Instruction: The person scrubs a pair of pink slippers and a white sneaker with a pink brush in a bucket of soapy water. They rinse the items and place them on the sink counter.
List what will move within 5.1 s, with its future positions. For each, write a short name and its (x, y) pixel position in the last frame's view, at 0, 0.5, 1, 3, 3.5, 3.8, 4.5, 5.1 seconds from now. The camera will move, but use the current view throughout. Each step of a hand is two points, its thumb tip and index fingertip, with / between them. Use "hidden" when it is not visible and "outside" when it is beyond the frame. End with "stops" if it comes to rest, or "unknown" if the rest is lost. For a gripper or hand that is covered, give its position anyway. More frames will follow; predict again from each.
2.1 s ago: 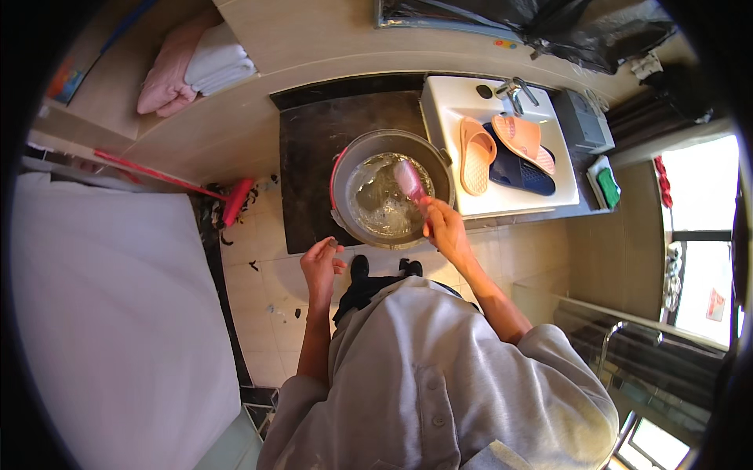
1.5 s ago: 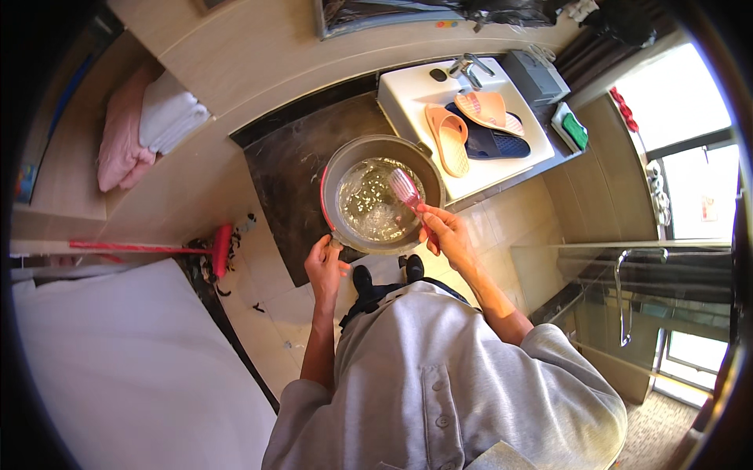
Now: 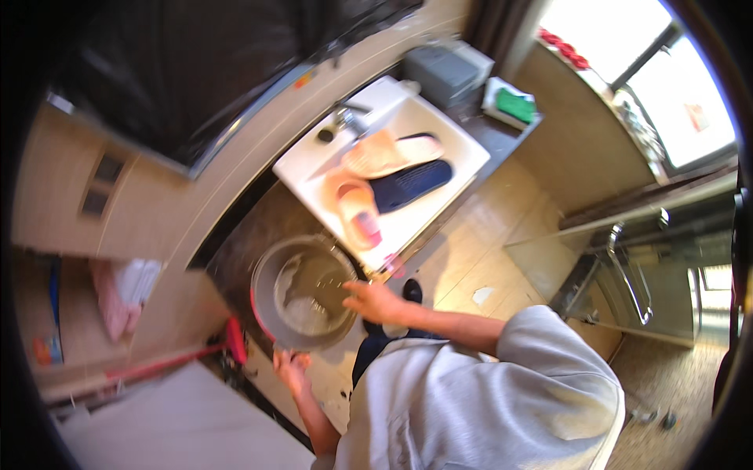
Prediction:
left hand: (283, 349)/(283, 344) (263, 328)/(271, 327) (262, 321)/(269, 316) (506, 181)/(506, 172) (482, 145)/(481, 138) (500, 129)/(496, 123) (584, 116)/(584, 113) (604, 113)/(609, 108)
right hand: (346, 301)/(344, 281) (345, 303)/(343, 291) (344, 300)/(343, 289) (540, 193)/(537, 191) (586, 137)/(585, 137) (629, 136)/(631, 134) (632, 141)/(644, 135) (621, 130)/(627, 125)

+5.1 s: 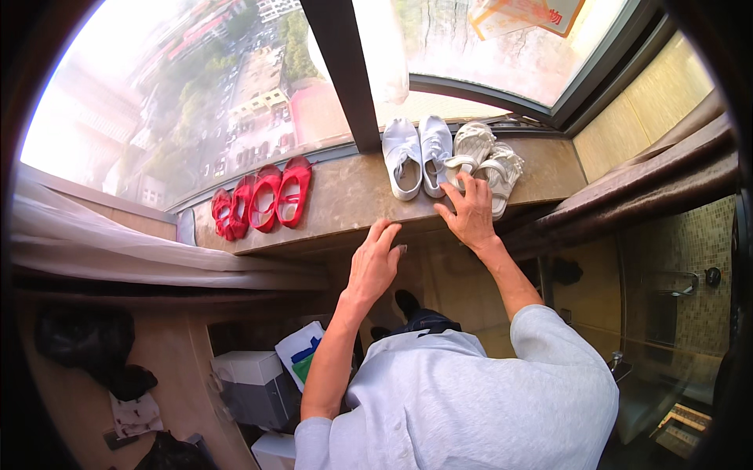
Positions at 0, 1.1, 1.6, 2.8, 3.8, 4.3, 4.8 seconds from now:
white sneaker with green sole: (435, 154) (428, 155) (426, 159) (428, 160) (423, 169) (384, 187) (286, 308)
white sneaker: (402, 157) (398, 170) (398, 170) (399, 175) (395, 178) (353, 223) (286, 356)
pair of white sandals: (485, 166) (481, 171) (475, 164) (475, 164) (462, 165) (425, 219) hidden
left hand: (398, 249)/(397, 226) (405, 219)/(410, 202) (409, 219)/(415, 206) (414, 223)/(418, 205) (422, 222)/(425, 213) (400, 238)/(396, 229) (316, 351)/(310, 343)
right hand: (443, 205)/(445, 186) (428, 205)/(434, 184) (435, 210)/(436, 191) (437, 205)/(440, 187) (441, 193)/(449, 203) (418, 191)/(417, 200) (307, 299)/(318, 308)

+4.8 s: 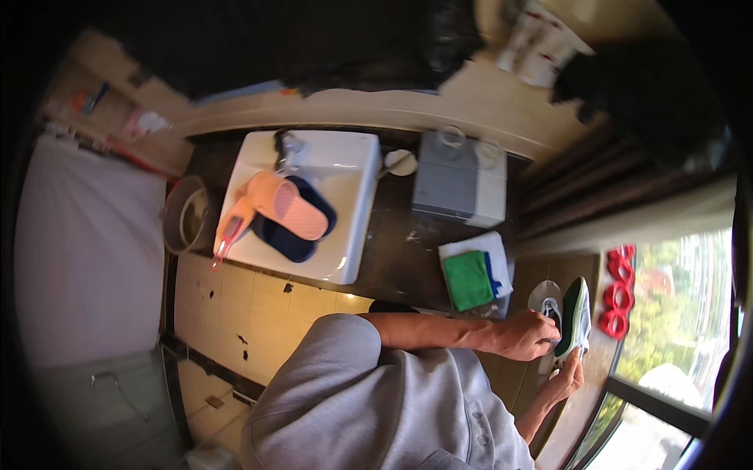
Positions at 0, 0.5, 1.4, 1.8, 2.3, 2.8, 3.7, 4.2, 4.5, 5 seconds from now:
pink scrub brush: (227, 240) (227, 240) (227, 240) (227, 240) (227, 240) (227, 240) (227, 240) (230, 233) (264, 249) (176, 231)
white sneaker with green sole: (574, 318) (452, 214) (179, 300) (151, 313) (120, 227) (151, 167) (163, 185) (172, 205) (177, 212) (186, 217)
white sneaker: (545, 305) (415, 230) (191, 326) (159, 327) (124, 240) (165, 182) (203, 168) stops
pair of white sandals: hidden hidden (213, 277) (171, 289) (141, 211) (181, 160) (217, 163) stops
left hand: (547, 346)/(554, 342) (444, 266)/(446, 254) (188, 327)/(184, 322) (162, 324)/(160, 324) (126, 245)/(124, 241) (158, 188)/(158, 184) (163, 196)/(174, 195) (163, 206)/(175, 211) (169, 209)/(182, 217) (181, 212)/(189, 221)
right hand: (580, 349)/(565, 349) (486, 242)/(478, 257) (189, 301)/(200, 306) (153, 310)/(166, 309) (124, 232)/(132, 233) (154, 176)/(160, 176) (146, 212)/(150, 205) (213, 237)/(222, 234) (245, 264)/(259, 258) (176, 247)/(179, 237)

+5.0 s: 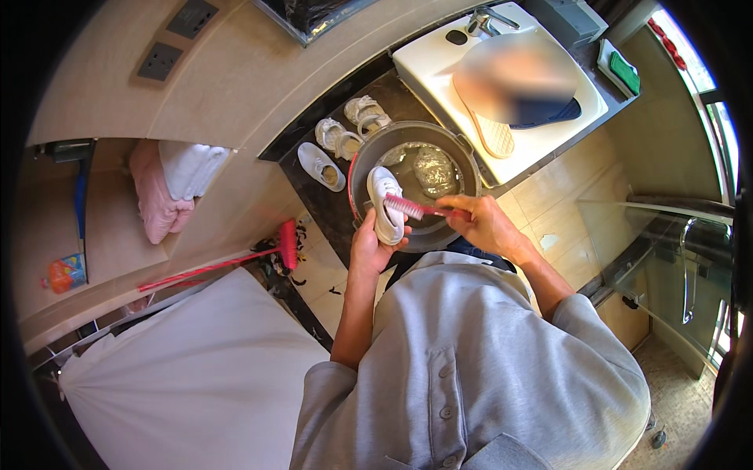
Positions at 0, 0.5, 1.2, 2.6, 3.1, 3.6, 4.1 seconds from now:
pink scrub brush: (421, 209) (422, 212) (416, 217) (407, 156) (415, 155) (433, 204) (425, 198)
white sneaker with green sole: (385, 204) (385, 188) (380, 192) (399, 191) (391, 197) (395, 188) (410, 192)
left hand: (370, 208)/(394, 206) (380, 203)/(382, 187) (364, 195)/(383, 198) (386, 193)/(403, 197) (377, 200)/(396, 200) (384, 188)/(396, 188) (398, 193)/(414, 195)
right hand: (455, 218)/(444, 204) (446, 217)/(434, 215) (444, 223)/(432, 224) (407, 195)/(420, 163) (422, 187)/(427, 162) (462, 211)/(456, 208) (436, 218)/(433, 204)

